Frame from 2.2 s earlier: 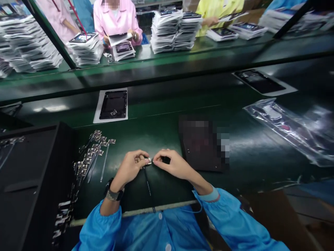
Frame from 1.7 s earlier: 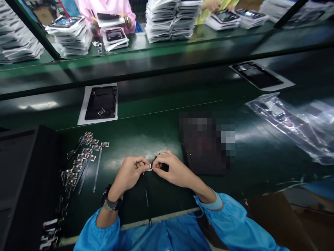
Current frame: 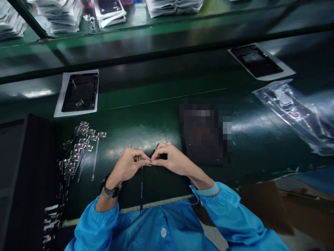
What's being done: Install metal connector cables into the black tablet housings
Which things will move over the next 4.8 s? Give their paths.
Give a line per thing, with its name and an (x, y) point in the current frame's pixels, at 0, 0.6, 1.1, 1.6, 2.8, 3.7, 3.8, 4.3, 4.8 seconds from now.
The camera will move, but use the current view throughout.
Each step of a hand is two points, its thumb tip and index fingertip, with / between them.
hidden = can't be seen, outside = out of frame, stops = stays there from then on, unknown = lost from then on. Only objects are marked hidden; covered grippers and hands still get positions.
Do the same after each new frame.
flex cable with metal connector: (142, 184) (105, 178) (101, 173) stops
flex cable with metal connector: (97, 153) (98, 143) (99, 136) (116, 166) (133, 179) (145, 175) (145, 175) (143, 177) (144, 178)
left hand: (150, 161)/(150, 165) (111, 152)/(115, 151) (100, 136)/(99, 137) (117, 180)/(114, 169) (131, 178)/(131, 174) (147, 153)/(148, 151) (148, 153)/(148, 152) (147, 155)/(148, 155) (148, 155)/(149, 155)
right hand: (151, 162)/(151, 164) (173, 145)/(170, 146) (205, 136)/(201, 134) (190, 144)/(192, 146) (193, 128)/(193, 129) (153, 150)/(152, 153) (151, 153)/(151, 156) (152, 155)/(151, 157) (152, 155)/(151, 158)

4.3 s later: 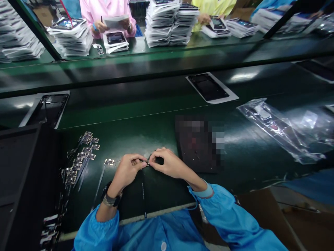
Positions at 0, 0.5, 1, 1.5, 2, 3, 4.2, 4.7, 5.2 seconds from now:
flex cable with metal connector: (143, 186) (143, 188) (141, 189) (140, 192) (139, 192) (105, 181) stops
flex cable with metal connector: hidden hidden hidden hidden hidden (77, 160) hidden hidden (124, 176)
left hand: (147, 163)/(148, 163) (148, 163)/(148, 163) (148, 166)/(149, 166) (150, 169)/(150, 169) (148, 170)/(148, 171) (82, 160)/(82, 156) unknown
right hand: (151, 163)/(150, 165) (152, 163)/(150, 166) (152, 167)/(150, 169) (150, 171)/(150, 171) (150, 171)/(149, 171) (185, 148)/(186, 150) (202, 140)/(199, 138) (203, 140)/(202, 141) (197, 144)/(195, 142)

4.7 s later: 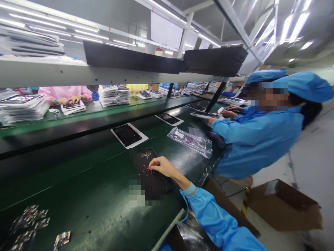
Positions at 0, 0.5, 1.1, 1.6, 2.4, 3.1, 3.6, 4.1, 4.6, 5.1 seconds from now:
flex cable with metal connector: hidden (77, 236) (95, 213) (88, 237) (90, 238) (91, 239) (90, 239) (68, 224) (63, 226) (55, 243)
black tablet housing on white sheet: (127, 135) (127, 135) (127, 135) (127, 135) (127, 135) (127, 135) (127, 135) (97, 146) (95, 146) (92, 147)
right hand: (149, 168)/(149, 169) (144, 172)/(144, 172) (130, 181)/(129, 181) (105, 208)/(108, 210) (106, 209)/(109, 212) (105, 211)/(108, 214) (105, 213)/(107, 214) (115, 146)/(117, 145) (113, 144)/(117, 142) (106, 145)/(109, 143)

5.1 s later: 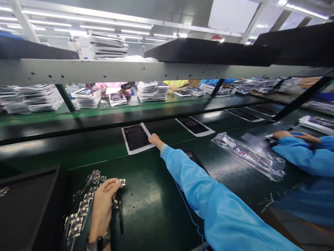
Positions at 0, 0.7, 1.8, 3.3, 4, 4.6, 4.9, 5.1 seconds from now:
flex cable with metal connector: (120, 204) (115, 221) (157, 193) (168, 201) (169, 205) (160, 198) (153, 195) (158, 198)
black tablet housing on white sheet: (136, 137) (152, 188) (155, 197) (155, 197) (155, 197) (155, 197) (154, 204) (157, 202)
left hand: (123, 182)/(120, 181) (90, 199)/(85, 195) (160, 208)/(154, 206) (173, 215)/(168, 213) (175, 218)/(169, 215) (144, 189)/(145, 185) (136, 172)/(135, 171) (140, 169)/(140, 170)
right hand: (147, 137)/(149, 136) (169, 190)/(168, 194) (171, 208)/(170, 210) (171, 216)/(172, 220) (173, 219)/(173, 222) (170, 205)/(165, 202) (167, 211)/(159, 202) (172, 199)/(164, 192)

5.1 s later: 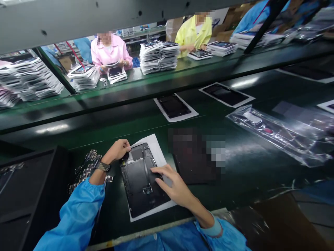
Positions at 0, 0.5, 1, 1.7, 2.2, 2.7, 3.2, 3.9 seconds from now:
flex cable with metal connector: (100, 198) (100, 198) hidden hidden hidden hidden (107, 181) (102, 172)
flex cable with metal connector: (147, 175) (130, 130) (115, 122) (103, 125) stops
black tablet housing on white sheet: (143, 179) (126, 131) (113, 124) (99, 128) stops
black tablet housing on white sheet: (173, 105) (173, 105) (173, 105) (164, 106) (152, 129) (144, 163) stops
left hand: (131, 149)/(131, 150) (121, 112)/(119, 113) (117, 106)/(117, 107) (161, 112)/(155, 112) (141, 135)/(140, 139) (119, 182)/(120, 179) (106, 182)/(107, 179) (88, 178)/(83, 171)
right hand: (157, 178)/(150, 172) (161, 173)/(157, 173) (160, 173)/(155, 175) (161, 174)/(157, 174) (181, 169)/(176, 169) (155, 185)/(154, 184) (152, 178)/(152, 180) (151, 177)/(151, 180)

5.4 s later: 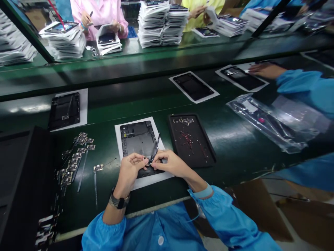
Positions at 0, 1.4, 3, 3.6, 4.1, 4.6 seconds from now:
flex cable with metal connector: (154, 151) (154, 149) (145, 153) (143, 127) (112, 104) (109, 104)
black tablet housing on white sheet: (140, 147) (140, 147) (143, 152) (139, 122) (111, 101) (106, 101)
left hand: (150, 159)/(145, 160) (153, 160)/(145, 161) (129, 125)/(128, 123) (133, 93)/(131, 93) (106, 75)/(101, 77) (156, 93)/(152, 93)
right hand: (150, 164)/(153, 168) (152, 164)/(153, 167) (160, 150)/(156, 153) (161, 148)/(158, 154) unknown

